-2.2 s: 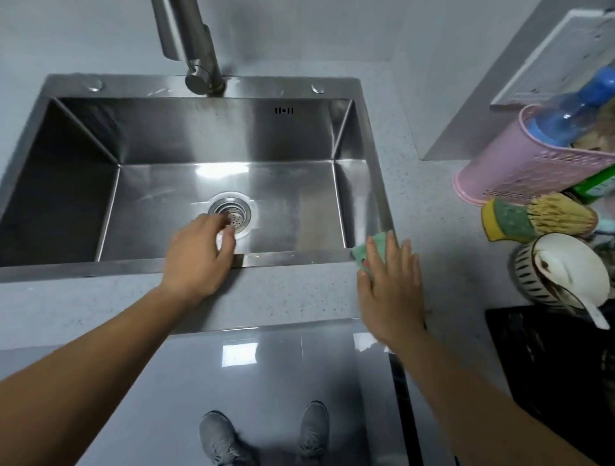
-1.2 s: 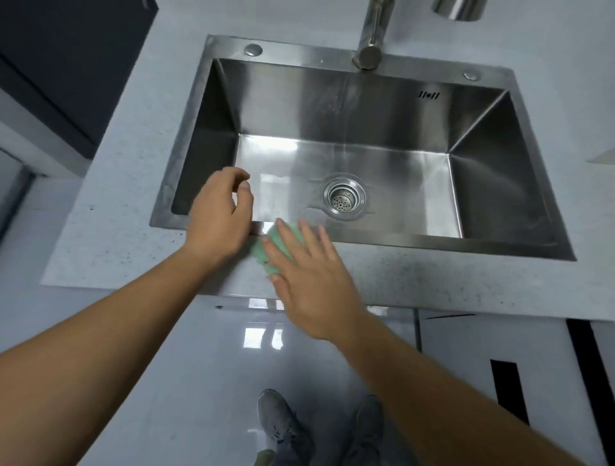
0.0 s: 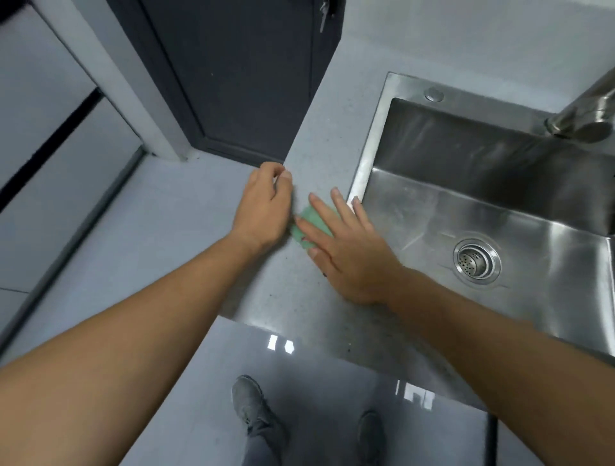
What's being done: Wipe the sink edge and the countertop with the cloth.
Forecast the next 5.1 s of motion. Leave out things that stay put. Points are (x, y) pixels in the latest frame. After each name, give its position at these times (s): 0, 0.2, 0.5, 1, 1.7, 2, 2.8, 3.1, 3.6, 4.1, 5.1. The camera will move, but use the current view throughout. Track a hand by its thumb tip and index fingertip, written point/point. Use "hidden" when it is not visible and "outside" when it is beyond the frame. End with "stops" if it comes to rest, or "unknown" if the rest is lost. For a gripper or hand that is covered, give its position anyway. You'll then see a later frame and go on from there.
green and pink cloth: (310, 226) (336, 156) (293, 216) (313, 154) (407, 120) (432, 130) (501, 159) (477, 176) (397, 115) (352, 98) (521, 83)
left hand: (284, 171)/(289, 178) (286, 151)/(296, 161) (292, 133)/(299, 140) (298, 117)/(309, 129) (409, 74)/(427, 86) (469, 116)/(485, 130) (442, 129)/(435, 160) (444, 143)/(441, 159) (383, 91)/(382, 94) (325, 50)/(329, 56) (423, 57)/(420, 65)
right hand: (313, 246)/(301, 221) (333, 172)/(336, 146) (291, 248)/(283, 216) (304, 171)/(303, 149) (412, 94)/(398, 96) (476, 112)/(471, 91) (492, 139)/(477, 169) (494, 143)/(481, 153) (403, 90)/(396, 106) (330, 135)/(324, 108) (478, 91)/(516, 89)

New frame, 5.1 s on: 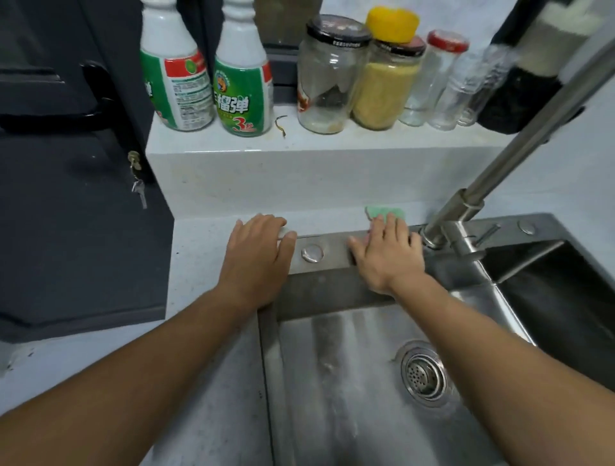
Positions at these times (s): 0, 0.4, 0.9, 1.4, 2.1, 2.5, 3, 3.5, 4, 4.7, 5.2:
green and pink cloth: (385, 215) (392, 208) (221, 285) outside outside outside outside (472, 212) (500, 207) (574, 201) outside
left hand: (286, 233)/(284, 230) (280, 222)/(280, 212) (180, 273)/(185, 260) outside outside outside (577, 329)/(542, 308) (497, 268)/(475, 229) (510, 236)/(469, 214) (514, 231)/(487, 218) outside/(587, 241)
right hand: (354, 235)/(382, 216) (363, 221)/(380, 205) (237, 326)/(214, 297) outside outside outside outside (484, 212)/(456, 209) (518, 203)/(481, 199) (570, 219)/(562, 202) outside

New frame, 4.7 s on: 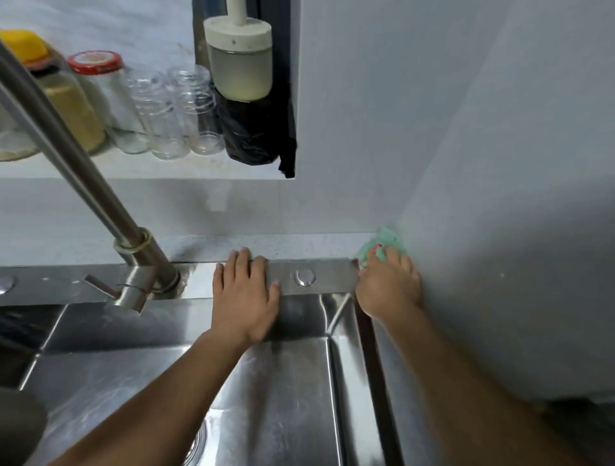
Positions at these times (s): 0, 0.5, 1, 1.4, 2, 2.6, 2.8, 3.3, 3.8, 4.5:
green and pink cloth: (381, 247) (391, 367) outside hidden hidden (365, 308) (268, 242) (291, 274) (368, 339) outside
left hand: (275, 279)/(263, 260) (328, 329)/(319, 302) outside outside outside (283, 305)/(310, 319) (189, 272)/(209, 272) (233, 262)/(240, 276) (346, 324)/(367, 353) outside
right hand: (365, 270)/(376, 247) (398, 376)/(385, 362) (364, 429)/(326, 416) outside (292, 455)/outside (361, 308)/(369, 309) (268, 249)/(260, 238) (298, 289)/(286, 261) (370, 351)/(359, 325) outside

